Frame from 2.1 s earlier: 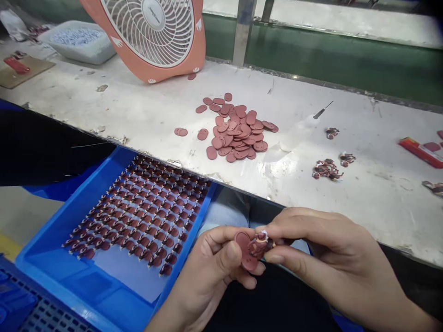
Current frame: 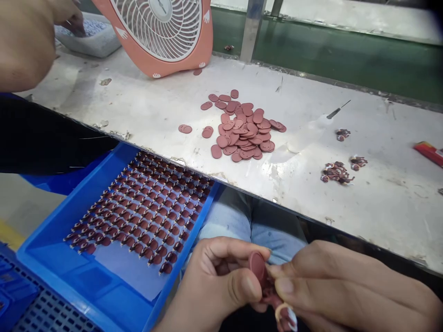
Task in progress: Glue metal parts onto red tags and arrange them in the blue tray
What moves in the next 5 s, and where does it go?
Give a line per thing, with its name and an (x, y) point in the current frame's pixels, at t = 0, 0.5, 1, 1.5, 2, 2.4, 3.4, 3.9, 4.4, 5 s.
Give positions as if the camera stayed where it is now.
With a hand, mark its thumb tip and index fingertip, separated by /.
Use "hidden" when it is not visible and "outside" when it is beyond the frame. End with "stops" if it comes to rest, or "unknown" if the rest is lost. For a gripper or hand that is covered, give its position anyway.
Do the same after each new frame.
red oval tag: (258, 269) (255, 251) (253, 249) (245, 243) (239, 241) (235, 246) (233, 213) (166, 217) (73, 260) (86, 260)
small maroon and silver metal part: (267, 275) (269, 280) (264, 279) (253, 262) (242, 255) (235, 252) (220, 228) (152, 225) (62, 264) (77, 257)
left hand: (266, 277)/(266, 260) (257, 253)/(264, 248) (254, 242)/(262, 248) (245, 233)/(257, 237) (238, 229)/(249, 236) (228, 226)/(245, 235) (221, 228)/(224, 221) (180, 222)/(181, 221) (76, 260)/(79, 262) (91, 256)/(85, 261)

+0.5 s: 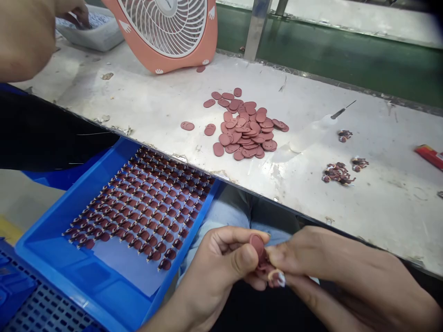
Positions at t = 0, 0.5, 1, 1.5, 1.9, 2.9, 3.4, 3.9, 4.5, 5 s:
red oval tag: (258, 248) (255, 246) (248, 239) (242, 238) (238, 242) (236, 209) (169, 213) (72, 254) (85, 255) hidden
small maroon and silver metal part: (273, 275) (267, 265) (258, 254) (249, 246) (241, 244) (228, 222) (154, 220) (59, 258) (75, 252) hidden
left hand: (259, 249)/(265, 245) (256, 238)/(264, 246) (247, 230)/(258, 235) (239, 226)/(251, 233) (229, 223)/(246, 232) (223, 225)/(226, 219) (181, 218)/(181, 218) (75, 255)/(77, 257) (89, 252)/(83, 256) unknown
right hand: (285, 269)/(273, 268) (279, 262)/(269, 262) (270, 253)/(258, 248) (259, 252)/(247, 238) (267, 238)/(250, 233) (251, 228)/(242, 217) (227, 250)/(217, 249) (240, 247)/(233, 249) (246, 245)/(236, 243) unknown

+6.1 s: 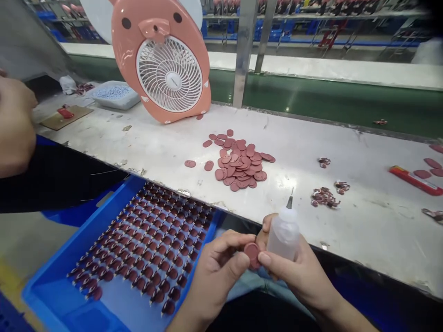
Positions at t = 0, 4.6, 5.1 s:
clear glue bottle with needle tip: (284, 236) (290, 181) (290, 181)
red oval tag: (252, 255) hidden (269, 263)
small maroon and silver metal part: (324, 162) (343, 156) (310, 234)
right hand: (257, 250)/(262, 232) (328, 152)/(328, 152) (314, 245)/(302, 232)

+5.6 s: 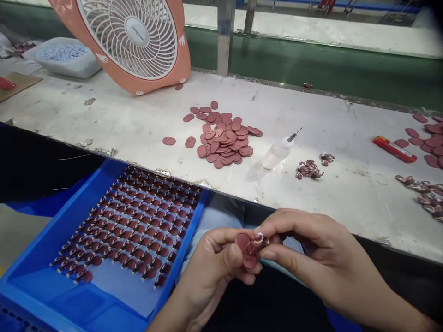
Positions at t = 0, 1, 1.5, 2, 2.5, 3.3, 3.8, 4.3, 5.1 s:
red oval tag: (246, 250) (243, 242) (238, 241) (236, 258) (233, 249) (227, 242) (224, 240) (219, 236) (203, 221)
small maroon and silver metal part: (257, 243) (251, 243) (245, 244) (256, 291) (246, 273) (233, 252) (229, 247) (222, 237) (194, 232)
left hand: (241, 245)/(251, 256) (240, 236)/(254, 244) (236, 234)/(246, 247) (241, 276)/(244, 248) (234, 259)/(241, 242) (224, 240)/(236, 235) (221, 236)/(233, 237) (207, 228)/(225, 240) (199, 234)/(198, 236)
right hand: (260, 249)/(256, 242) (257, 249)/(256, 247) (255, 251)/(253, 253) (265, 286)/(256, 286) unknown

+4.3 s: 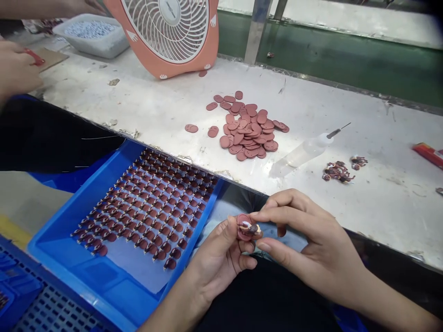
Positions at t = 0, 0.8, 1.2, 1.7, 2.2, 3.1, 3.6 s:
red oval tag: (244, 227) (227, 210) (99, 250) (112, 249) (115, 247) hidden hidden
small maroon and silver metal part: (249, 228) (217, 220) (86, 258) (103, 250) (105, 248) hidden hidden
small maroon and silver metal part: hidden hidden hidden hidden hidden (371, 51) (360, 73)
left hand: (234, 216)/(249, 231) (224, 222)/(220, 225) (108, 248)/(107, 247) (109, 248)/(108, 251) (110, 247)/(110, 248) (251, 177)/(248, 157) (250, 174)/(247, 158)
right hand: (262, 234)/(250, 219) (237, 228)/(228, 225) (259, 241)/(251, 244) (260, 237)/(250, 236) (263, 230)/(255, 229) (352, 110)/(364, 94) (359, 64)/(355, 74)

